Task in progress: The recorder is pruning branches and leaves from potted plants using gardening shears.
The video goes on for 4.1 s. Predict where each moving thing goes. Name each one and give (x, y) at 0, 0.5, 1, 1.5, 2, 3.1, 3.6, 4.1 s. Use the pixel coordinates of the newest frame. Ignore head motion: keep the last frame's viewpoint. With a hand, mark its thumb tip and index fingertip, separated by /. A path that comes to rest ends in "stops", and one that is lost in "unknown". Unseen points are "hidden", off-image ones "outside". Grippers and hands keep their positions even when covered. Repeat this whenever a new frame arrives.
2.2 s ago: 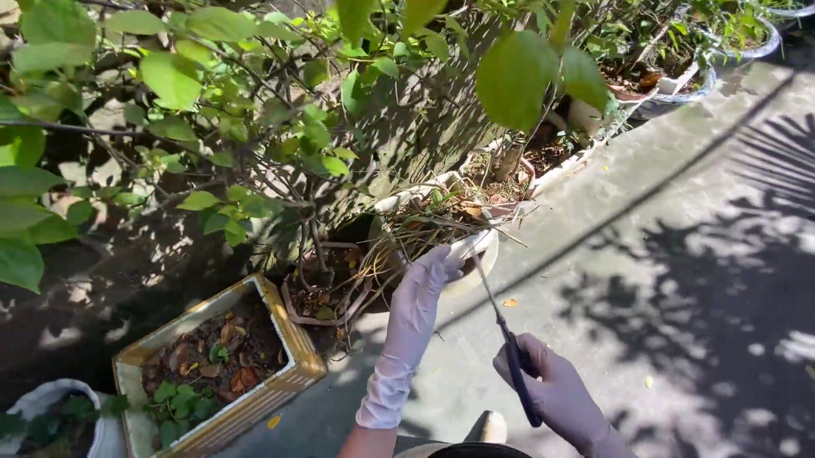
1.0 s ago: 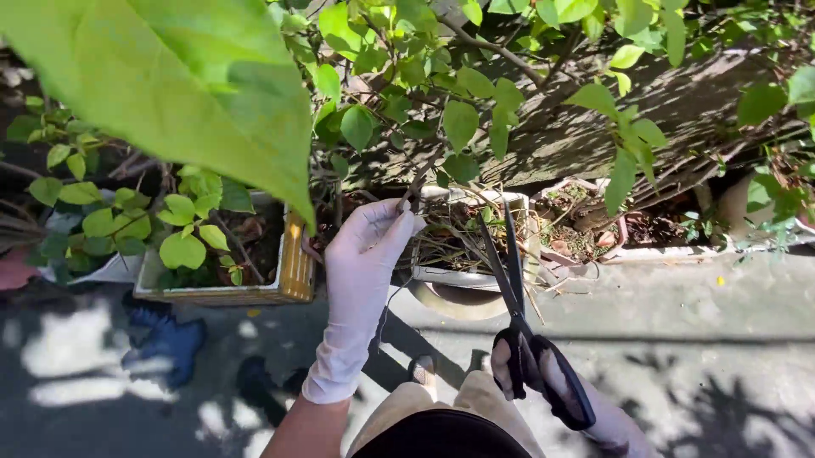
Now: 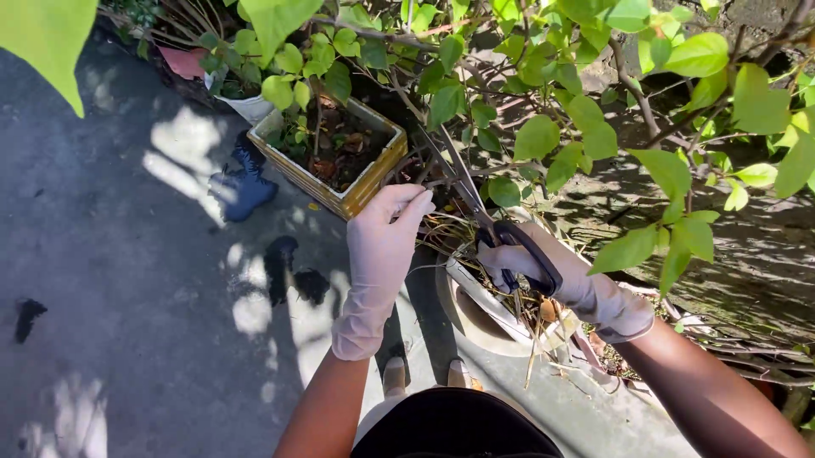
black-handled garden scissors: (486, 224) (475, 207) (478, 243) (488, 325) (493, 331) (528, 343) (522, 356) (595, 335)
short dry twig: (429, 186) (422, 208) (387, 174) hidden hidden hidden hidden hidden
left hand: (425, 197)/(422, 188) (435, 202)/(428, 202) (386, 189)/(388, 189) (491, 228)/(457, 183) (478, 144)/(463, 131) (486, 134)/(471, 138) (486, 143)/(481, 156) (506, 128)/(507, 140)
right hand: (480, 256)/(499, 278) (464, 227)/(468, 251) (463, 257)/(485, 290) (474, 329)/(486, 354) (474, 331)/(485, 359) (514, 350)/(510, 357) (512, 368)/(505, 366) (594, 351)/(581, 344)

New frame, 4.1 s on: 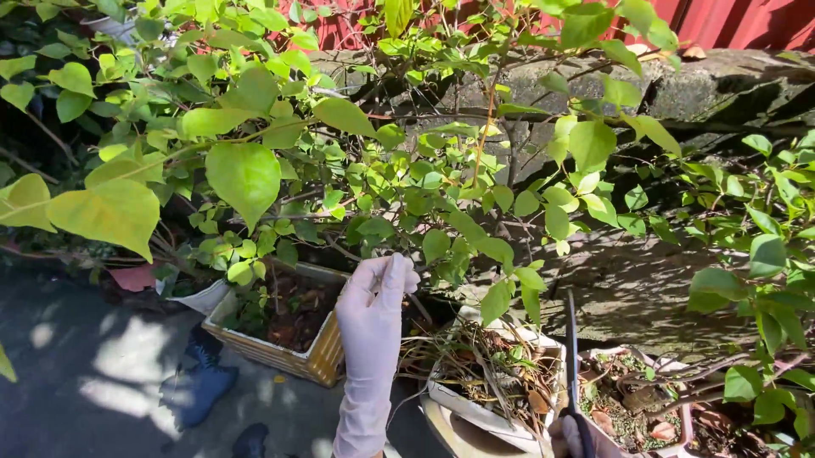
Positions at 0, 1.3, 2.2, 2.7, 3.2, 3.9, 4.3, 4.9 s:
black-handled garden scissors: (573, 401) (531, 391) (548, 387) (540, 382) (533, 377) (354, 296) (323, 279) (353, 271)
left hand: (399, 262)/(406, 269) (394, 225)/(400, 208) (421, 232)/(412, 216) (450, 238)/(426, 208) (357, 289)/(350, 264) (244, 330)/(249, 308) (204, 252)/(194, 241) (229, 207)/(224, 203)
right hand: (579, 418)/(567, 415) (515, 447)/(512, 421) (547, 440)/(534, 415) unknown

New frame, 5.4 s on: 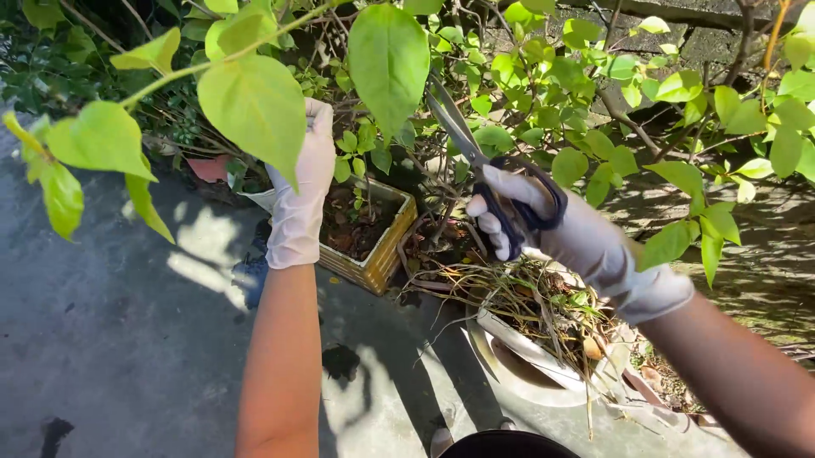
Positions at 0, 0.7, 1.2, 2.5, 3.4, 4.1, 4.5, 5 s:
black-handled garden scissors: (484, 170) (458, 124) (458, 127) (600, 318) (582, 319) (433, 103) (467, 155) (455, 181)
left hand: (321, 105)/(314, 116) (301, 122)/(311, 107) (260, 86)/(269, 64) (365, 283)/(368, 281) (442, 164)/(445, 154) (373, 258)/(379, 245) (390, 194)/(386, 178) (409, 83)/(409, 68)
right hand: (492, 167)/(475, 211) (443, 123)/(458, 137) (449, 138)/(460, 157) (602, 333)/(600, 353) (633, 335)/(552, 362) (422, 105)/(417, 138) (458, 168)/(458, 197) (441, 198)/(443, 230)

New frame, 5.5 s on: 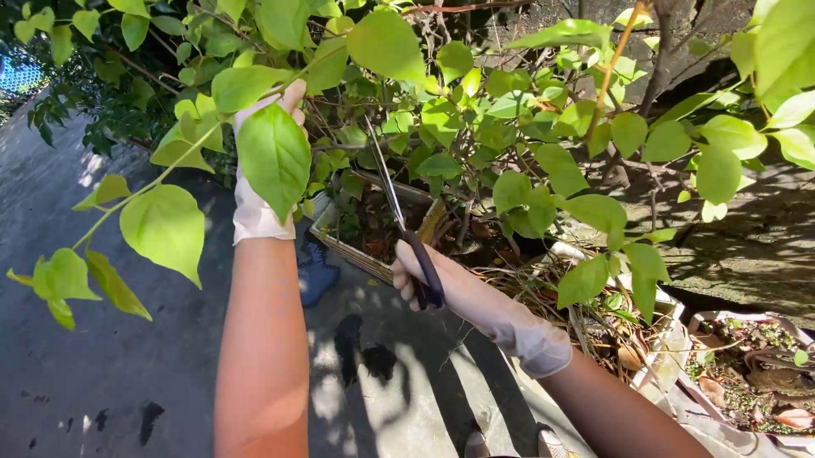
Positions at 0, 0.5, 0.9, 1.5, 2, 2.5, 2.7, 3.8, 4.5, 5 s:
black-handled garden scissors: (405, 235) (453, 238) (439, 217) (432, 229) (437, 226) (410, 197) (393, 183) (378, 151) (373, 155) (419, 260)
thin bare twig: hidden hidden hidden hidden hidden (301, 232) (314, 267) hidden hidden hidden
left hand: (292, 93)/(287, 92) (283, 122)/(297, 91) (289, 129)/(295, 98) (284, 74)/(304, 54) (282, 109)/(294, 89) (310, 266)/(318, 245) (307, 301)/(316, 281) (352, 197)/(393, 185) (390, 184)/(391, 176) (373, 249)/(405, 230)
right hand: (404, 246)/(395, 274) (459, 255)/(444, 285) (428, 244)/(429, 265) (431, 251)/(427, 273) (425, 252)/(437, 262) (400, 218)/(431, 215) (382, 199)/(415, 196) (393, 165)/(420, 167) (367, 172)/(373, 182) (419, 238)/(406, 249)

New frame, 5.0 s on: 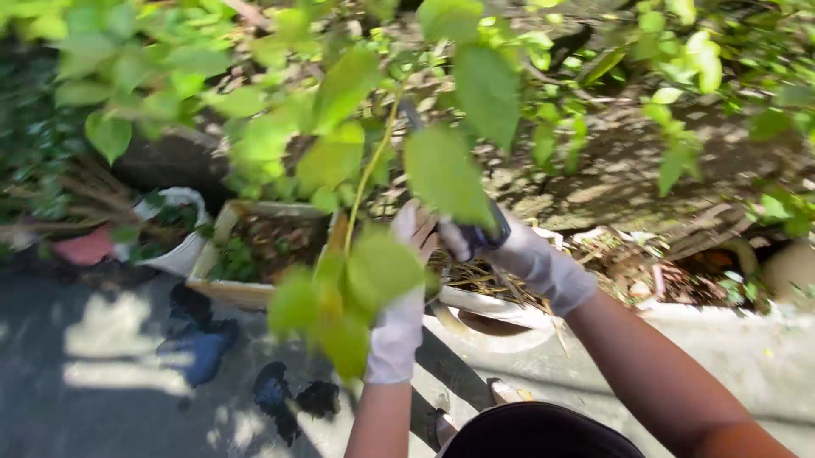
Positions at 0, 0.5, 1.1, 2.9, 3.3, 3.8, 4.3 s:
black-handled garden scissors: (466, 216) (460, 208) (469, 209) (799, 208) outside outside (792, 309)
left hand: (406, 221)/(416, 202) (420, 215)/(439, 212) (427, 201)/(451, 193) (696, 130)/(689, 116) (707, 135)/(698, 123) (696, 149)/(686, 140) outside/(798, 148)
right hand: (466, 192)/(443, 211) (461, 219)/(450, 243) (477, 254)/(474, 263) outside/(771, 197) outside outside (804, 319)/(784, 326)

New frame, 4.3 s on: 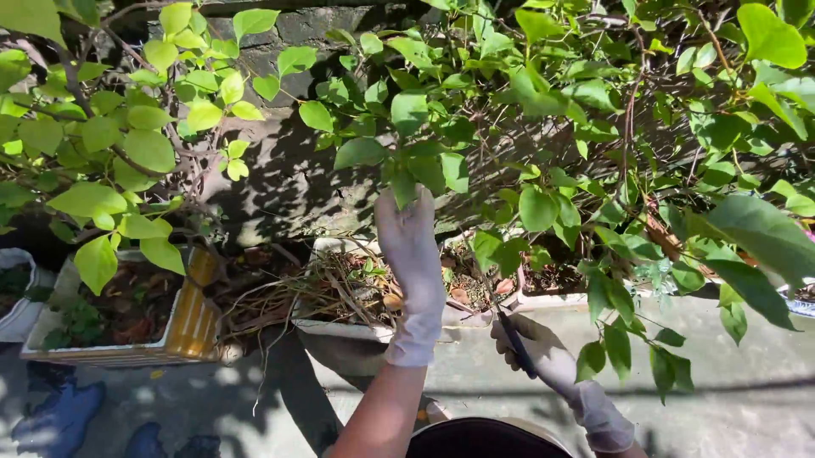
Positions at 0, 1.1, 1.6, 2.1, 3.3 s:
black-handled garden scissors: (500, 316) (521, 298) (471, 265) (523, 268) (436, 291)
left hand: (424, 198)/(411, 179) (443, 175)/(445, 170) (409, 201)/(409, 193) (416, 264)/(419, 255) (357, 299)/(335, 283)
right hand: (505, 325)/(496, 331) (541, 325)/(503, 337) (481, 279)/(464, 312) (521, 293)/(505, 310) (439, 317)/(443, 328)

